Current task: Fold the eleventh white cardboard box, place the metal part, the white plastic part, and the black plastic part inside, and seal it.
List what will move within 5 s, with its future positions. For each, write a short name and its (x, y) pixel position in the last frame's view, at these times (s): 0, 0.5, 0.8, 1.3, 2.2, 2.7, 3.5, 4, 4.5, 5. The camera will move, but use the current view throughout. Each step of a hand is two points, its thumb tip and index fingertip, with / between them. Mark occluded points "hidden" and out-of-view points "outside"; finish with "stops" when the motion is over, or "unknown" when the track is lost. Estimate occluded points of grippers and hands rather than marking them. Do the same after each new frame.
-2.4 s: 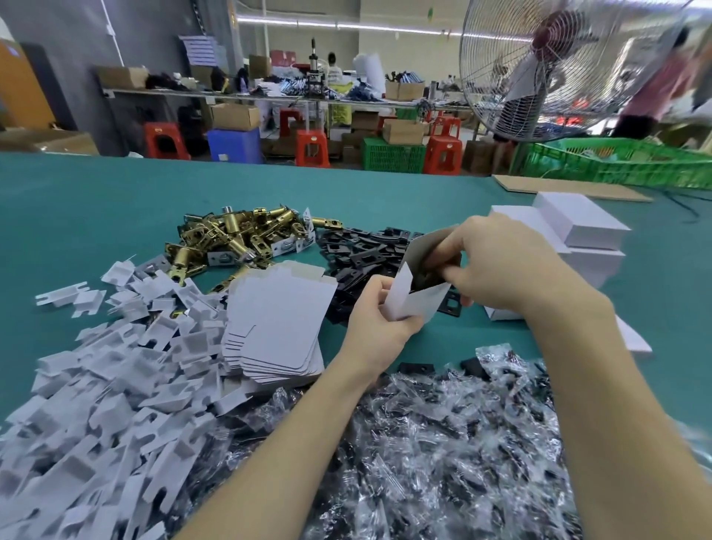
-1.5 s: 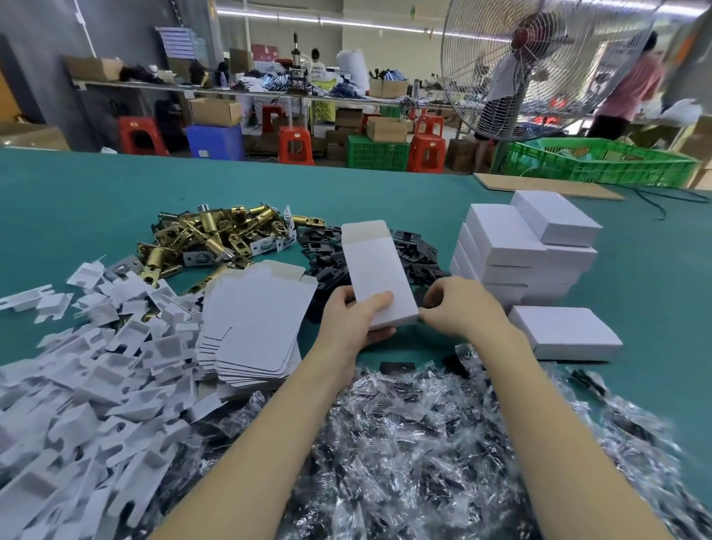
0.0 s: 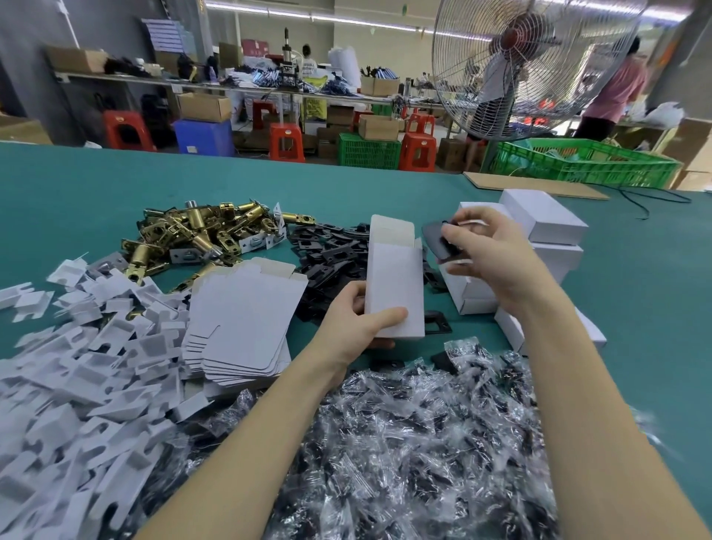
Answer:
white cardboard box: (396, 284) (407, 291) (409, 293) (407, 291) (395, 279) (394, 285) (388, 281) (386, 277) (389, 281) (391, 290)
black strike plate: (442, 241) (416, 240) (421, 250) hidden hidden hidden hidden hidden hidden hidden
small clear bag of screws: hidden hidden hidden hidden hidden hidden hidden (464, 304) (396, 264) hidden
left hand: (405, 308)/(386, 288) (413, 321)/(404, 291) (417, 328)/(405, 292) (418, 326)/(404, 291) (401, 319)/(395, 285) (393, 311)/(397, 272) (390, 319)/(388, 285) (391, 317)/(387, 282) (397, 315)/(388, 284) (401, 320)/(399, 292)
right hand: (442, 224)/(447, 222) (423, 227)/(411, 222) (421, 248)/(404, 253) (415, 260)/(409, 263) (417, 234)/(395, 264) (423, 259)/(395, 267) (420, 295)/(423, 307) (456, 285)/(459, 286) (426, 243)/(387, 255) (424, 276)/(412, 286)

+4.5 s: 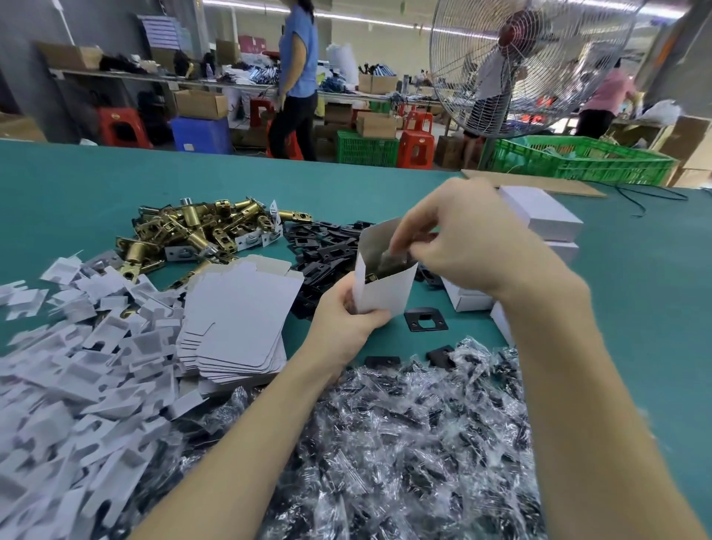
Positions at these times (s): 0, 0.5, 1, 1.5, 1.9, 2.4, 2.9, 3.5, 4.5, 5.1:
white cardboard box: (385, 278) (386, 287) (384, 277) (382, 275) (386, 282) (379, 290) (387, 299) stops
left hand: (393, 312)/(384, 281) (398, 317)/(395, 289) (389, 312)/(387, 279) (388, 310)/(383, 273) (348, 241)/(403, 249) (354, 257)/(390, 272) (353, 246)/(390, 269) (372, 246)/(408, 264) (378, 264)/(393, 278) (371, 263)/(388, 274)
right hand: (421, 240)/(383, 252) (420, 272)/(408, 283) (419, 248)/(391, 248) (402, 236)/(390, 259) (402, 260)/(385, 260) (390, 257)/(366, 243) (391, 224)/(368, 234) (386, 246)/(371, 247) (389, 243)/(369, 236) (385, 256)/(362, 250)

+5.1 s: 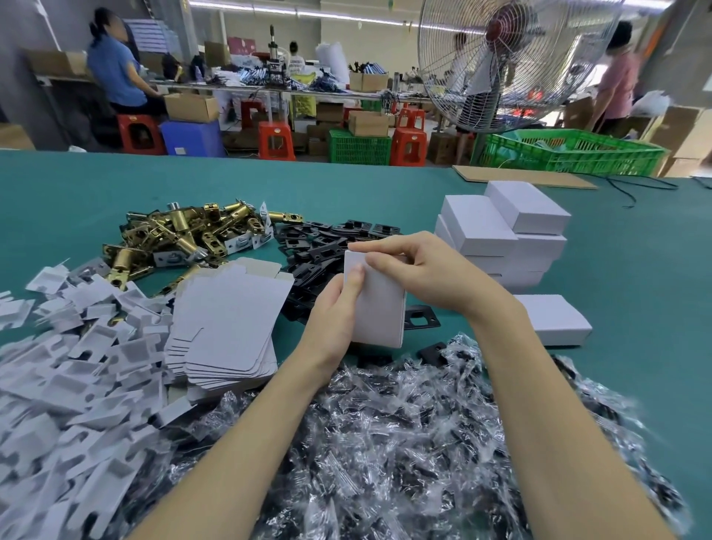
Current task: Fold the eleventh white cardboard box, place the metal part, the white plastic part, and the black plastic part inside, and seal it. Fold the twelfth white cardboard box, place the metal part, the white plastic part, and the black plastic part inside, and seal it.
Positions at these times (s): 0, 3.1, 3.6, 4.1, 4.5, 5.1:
white cardboard box: (376, 301) (553, 304) stops
white cardboard box: (231, 315) (231, 315) (231, 315) (339, 235) (358, 251) (337, 241)
left hand: (359, 262)/(377, 273) (391, 295)/(386, 303) unknown
right hand: (373, 254)/(349, 249) (401, 290)/(380, 293) (264, 305)/(257, 308) (376, 242)/(381, 212) (386, 283)/(368, 246) (352, 233)/(335, 186)

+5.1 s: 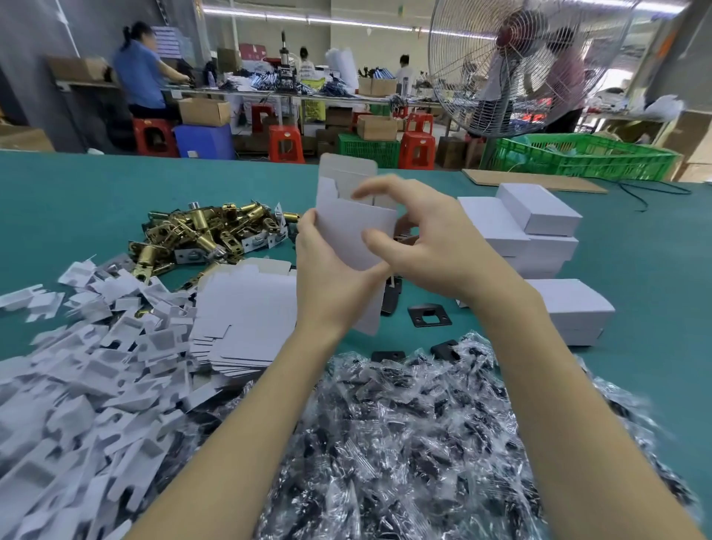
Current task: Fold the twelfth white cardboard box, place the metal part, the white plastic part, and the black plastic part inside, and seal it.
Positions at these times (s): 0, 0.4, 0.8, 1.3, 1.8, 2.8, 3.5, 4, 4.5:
white cardboard box: (354, 239) (374, 233) (379, 247) (385, 267) (384, 273) (389, 286) (427, 285) (430, 289) (433, 291)
left hand: (402, 251)/(318, 207) (412, 265)/(355, 213) (411, 255)/(376, 231) (369, 250)/(349, 211) (368, 248)/(364, 230) (369, 217)/(370, 214) (375, 231)/(381, 223) (373, 238)/(382, 228) (372, 244)/(383, 232)
right hand: (370, 231)/(355, 186) (372, 239)/(382, 244) (384, 236)/(401, 201) (394, 240)/(422, 187) (395, 243)/(402, 225) (397, 239)/(397, 217) (406, 225)/(410, 212) (409, 223)/(413, 218) (414, 224)/(414, 219)

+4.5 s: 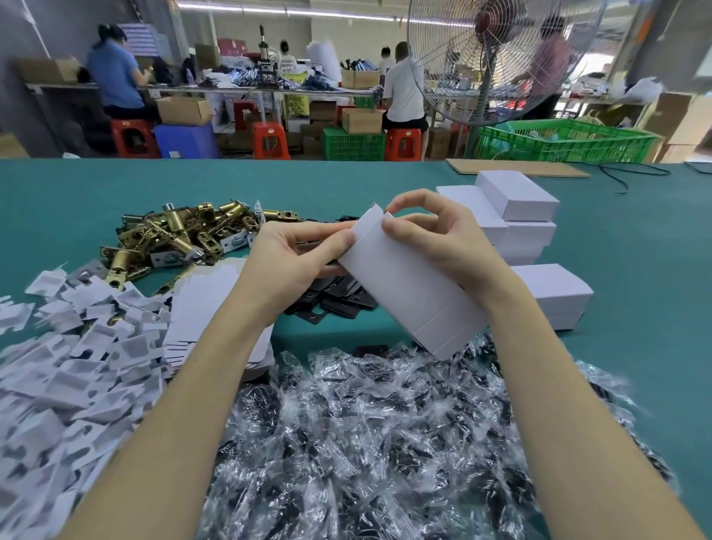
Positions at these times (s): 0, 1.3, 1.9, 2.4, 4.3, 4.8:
white cardboard box: (411, 283) (409, 279) (410, 278) (381, 226) (349, 242) (363, 259)
left hand: (346, 238)/(356, 226) (364, 235)/(369, 214) (369, 246)/(376, 224) (349, 242)/(369, 265) (340, 278)/(353, 276) unknown
right hand: (384, 216)/(386, 211) (394, 202)/(383, 204) (407, 212)/(387, 208) (383, 245)/(383, 243) (258, 239)/(238, 230) (262, 217)/(248, 216)

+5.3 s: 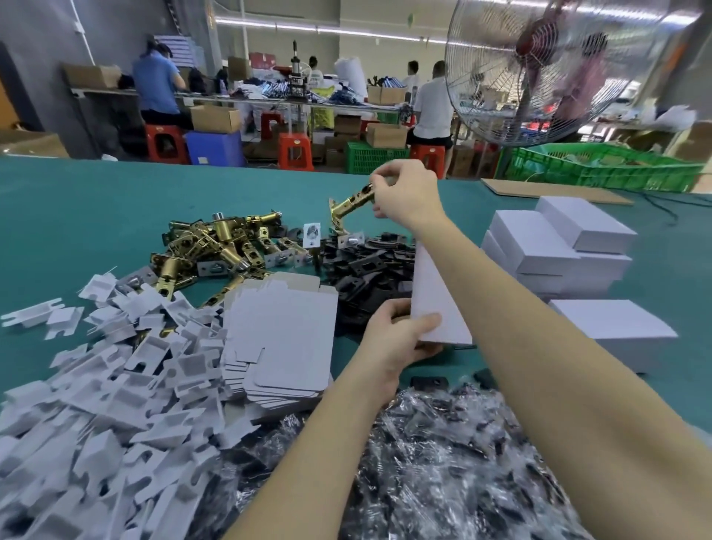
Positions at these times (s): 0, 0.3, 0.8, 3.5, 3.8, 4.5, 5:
white cardboard box: (436, 301) (424, 288) (433, 290) (426, 313) (428, 289) (439, 295) (430, 292)
brass door latch: (352, 205) (437, 197) (453, 230) hidden hidden hidden hidden
brass latch with silver faceplate: (311, 237) (307, 266) stops
white plastic part: hidden hidden hidden (331, 252) (459, 231) hidden hidden
left hand: (433, 319)/(420, 308) (429, 325)/(418, 303) (438, 330)/(429, 295) (426, 323)/(417, 301) (434, 331)/(425, 301) (438, 342)/(433, 304) (436, 334)/(427, 302)
right hand: (379, 177)/(371, 183) (478, 188)/(465, 187) (501, 199)/(483, 198) (350, 247)/(356, 247) (477, 221)/(468, 220) (474, 254)/(445, 260) (479, 226)/(472, 224)

